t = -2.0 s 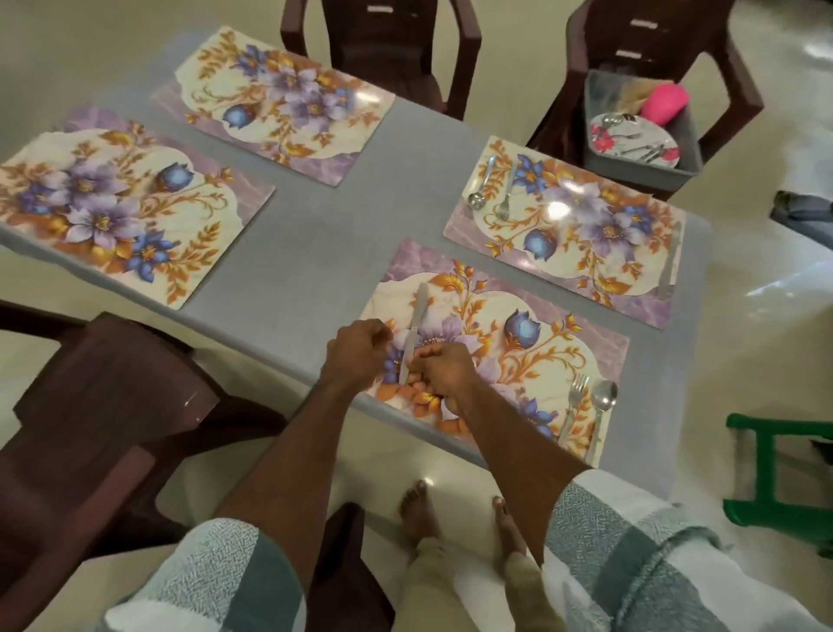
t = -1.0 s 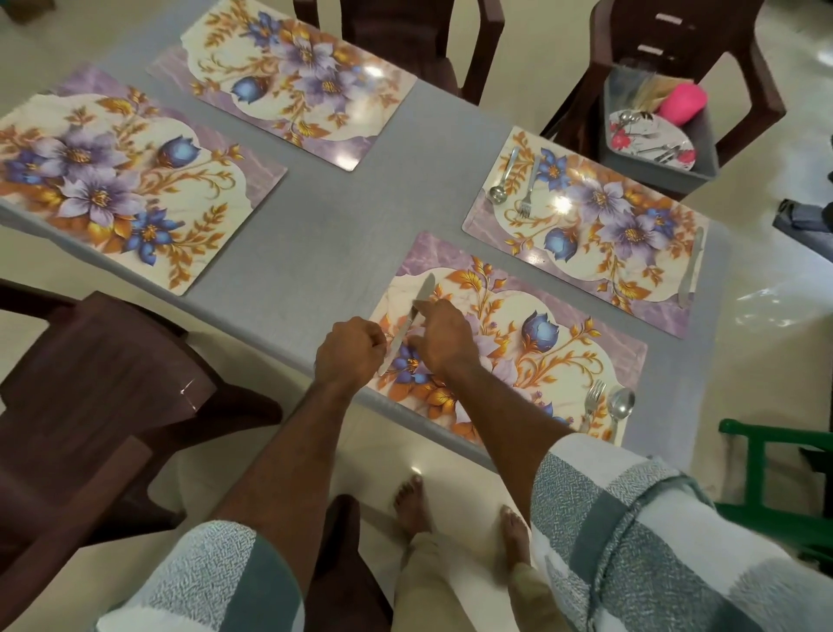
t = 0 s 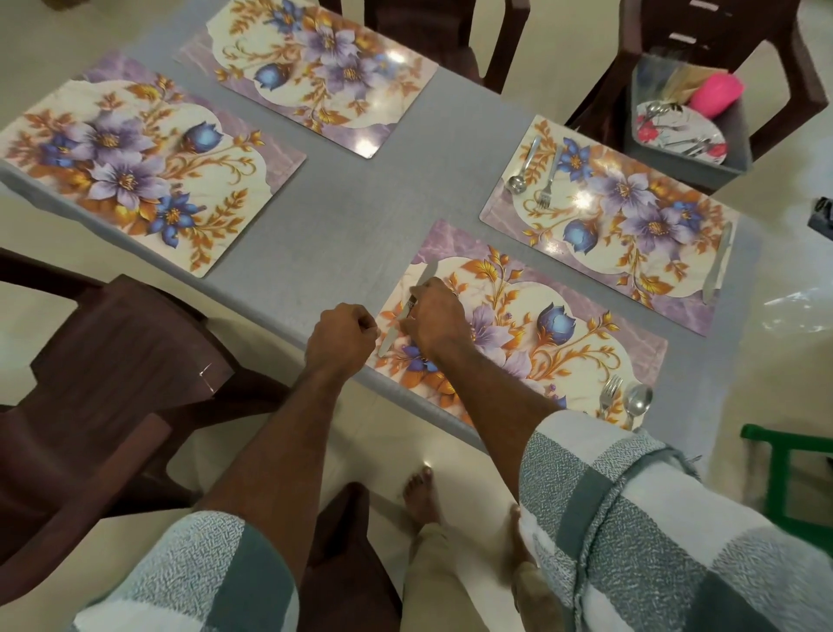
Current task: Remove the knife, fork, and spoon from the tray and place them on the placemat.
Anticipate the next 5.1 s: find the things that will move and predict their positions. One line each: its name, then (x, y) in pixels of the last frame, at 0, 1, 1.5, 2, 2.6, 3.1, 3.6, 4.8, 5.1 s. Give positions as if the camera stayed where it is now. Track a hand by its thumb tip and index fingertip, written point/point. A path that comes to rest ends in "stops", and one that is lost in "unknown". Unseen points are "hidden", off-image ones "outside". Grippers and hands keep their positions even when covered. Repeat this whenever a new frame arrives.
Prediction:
steel spoon: hidden hidden hidden hidden hidden (696, 83) (696, 83) (706, 107) (715, 116)
steel fork: hidden hidden hidden hidden hidden hidden (716, 117) (716, 117) (695, 133)
left hand: (374, 327)/(368, 323) (631, 342)/(625, 336) outside outside outside/(832, 67) (770, 102)/(734, 91) (709, 114)/(682, 100) (695, 125)/(700, 127) (700, 134)/(705, 136)
right hand: (404, 316)/(414, 294) (684, 354)/(672, 358) outside outside outside (770, 101)/(748, 84) (688, 101)/(673, 100) (693, 109)/(685, 104) (700, 140)/(699, 133)

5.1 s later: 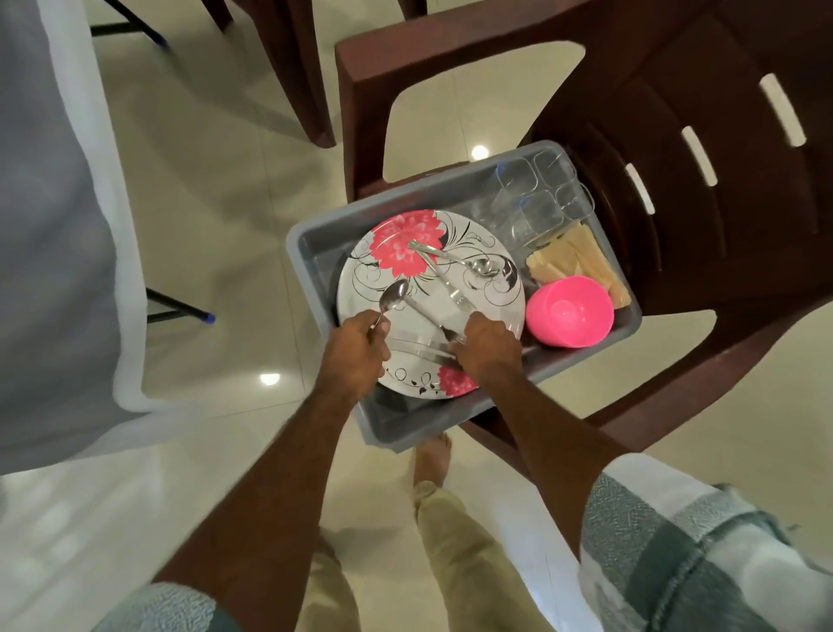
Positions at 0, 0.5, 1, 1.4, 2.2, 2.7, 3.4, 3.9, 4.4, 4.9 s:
steel spoon: (380, 314) (392, 315) (357, 341) (339, 357) (337, 378) (342, 381) (791, 452) outside hidden hidden
steel fork: (433, 322) (409, 327) (375, 332) (355, 348) (353, 369) (357, 372) outside outside hidden hidden
steel table knife: (423, 354) (423, 354) (423, 354) (423, 354) (404, 360) (412, 381) outside hidden hidden hidden
left hand: (381, 323)/(388, 334) (398, 320)/(399, 341) (360, 349)/(367, 362) (344, 362)/(355, 367) (343, 377)/(354, 385) (348, 378)/(359, 387) (713, 412)/(740, 438) outside outside outside
right hand: (450, 342)/(470, 334) (429, 301)/(430, 308) (449, 348)/(448, 342) (448, 353)/(444, 330) (427, 359)/(430, 348) (436, 372)/(433, 357) outside outside outside outside

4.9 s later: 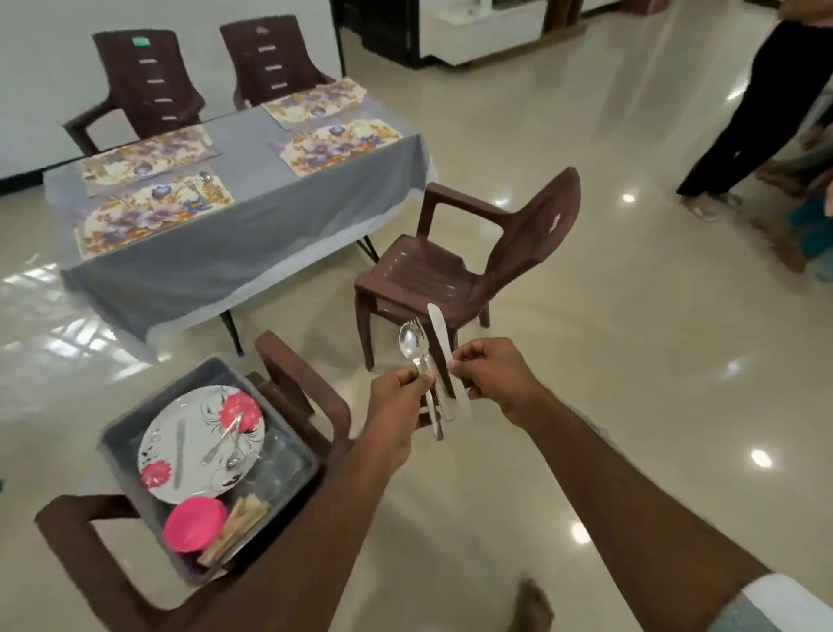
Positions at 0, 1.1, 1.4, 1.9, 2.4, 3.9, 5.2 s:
steel spoon: (423, 378) (535, 118) (534, 96) (474, 75) (417, 81) (381, 121) (380, 109)
steel fork: (431, 369) (524, 134) (519, 117) (459, 102) hidden (365, 140) (369, 141)
steel table knife: (450, 361) (535, 128) (529, 109) (472, 90) (416, 102) (366, 124) (366, 135)
left hand: (432, 374)/(443, 382) (532, 124)/(533, 127) (528, 108)/(530, 111) (466, 92)/(469, 94) (414, 104)/(419, 106) (368, 129)/(372, 131) (368, 134)/(368, 137)
right hand: (451, 369)/(452, 369) (533, 125)/(533, 121) (531, 109)/(528, 106) (471, 81)/(464, 77) (404, 93)/(403, 92) (374, 121)/(376, 120) (369, 130)/(367, 129)

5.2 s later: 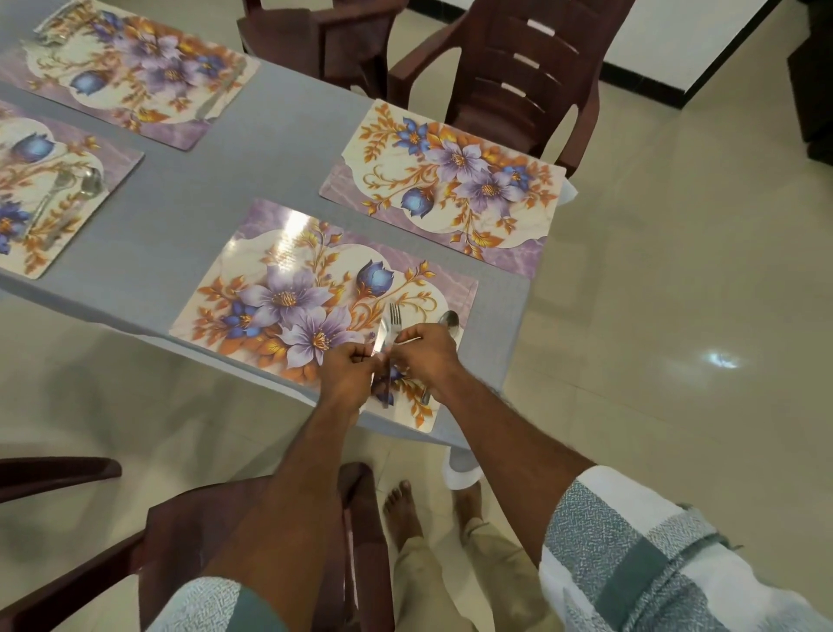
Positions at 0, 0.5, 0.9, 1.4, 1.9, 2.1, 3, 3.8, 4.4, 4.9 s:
steel fork: (393, 352) (412, 348) (405, 349) (404, 351) (402, 367) stops
steel table knife: (374, 357) (370, 354) (366, 352) (363, 353) (317, 311) (288, 309) (252, 287) (243, 292) (236, 290) (227, 281)
left hand: (382, 358)/(379, 360) (375, 353)/(371, 358) (369, 349)/(367, 353) (354, 355)/(360, 352) (290, 334)/(301, 323) (254, 340)/(267, 319) (217, 325)/(214, 315) (190, 317)/(192, 317) (189, 317)/(187, 315) (192, 319)/(195, 321)
right hand: (389, 355)/(395, 345) (410, 337)/(426, 340) (412, 334)/(427, 335) (408, 326)/(418, 327) (316, 274)/(321, 291) (296, 276)/(297, 280) (261, 242)/(261, 239) (242, 250)/(250, 243) (238, 245)/(245, 236) (257, 247)/(261, 250)

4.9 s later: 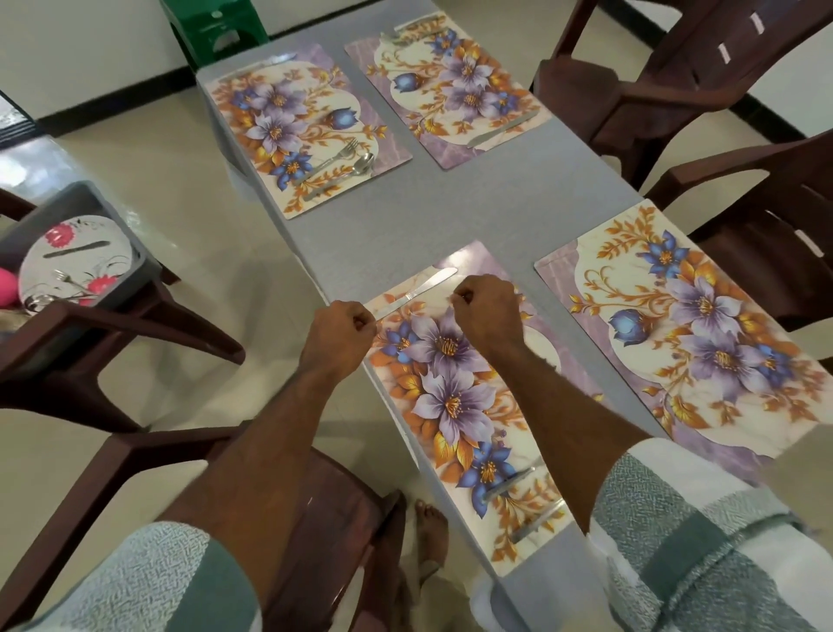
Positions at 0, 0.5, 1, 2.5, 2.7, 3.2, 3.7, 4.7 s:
left hand: (369, 324)/(369, 325) (123, 496)/(128, 499) outside outside outside outside outside (12, 207)/(27, 230)
right hand: (455, 293)/(456, 295) (263, 429)/(265, 430) outside outside outside outside outside outside/(10, 256)

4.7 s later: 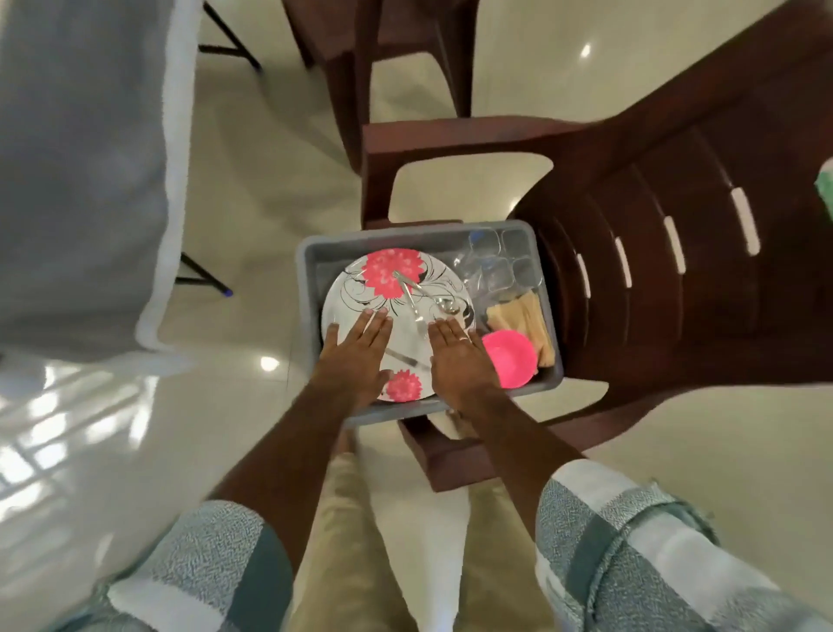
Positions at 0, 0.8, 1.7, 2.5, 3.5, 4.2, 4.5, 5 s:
steel table knife: (397, 356) (378, 352) (360, 301) (372, 268) (291, 313) (126, 397) outside outside
steel spoon: (427, 293) (427, 293) (425, 293) (381, 285) (307, 309) (158, 363) outside outside
steel fork: (410, 300) (410, 300) (410, 300) (410, 300) (400, 331) (238, 367) outside outside
left hand: (392, 365)/(387, 313) (358, 348)/(360, 335) (360, 300)/(372, 304) (369, 270)/(369, 279) (294, 320)/(290, 332) (138, 391)/(157, 399) outside outside
right hand: (440, 358)/(435, 318) (401, 371)/(404, 354) (448, 305)/(471, 305) (409, 287)/(409, 292) (409, 357)/(419, 348) (222, 338)/(232, 330) outside outside

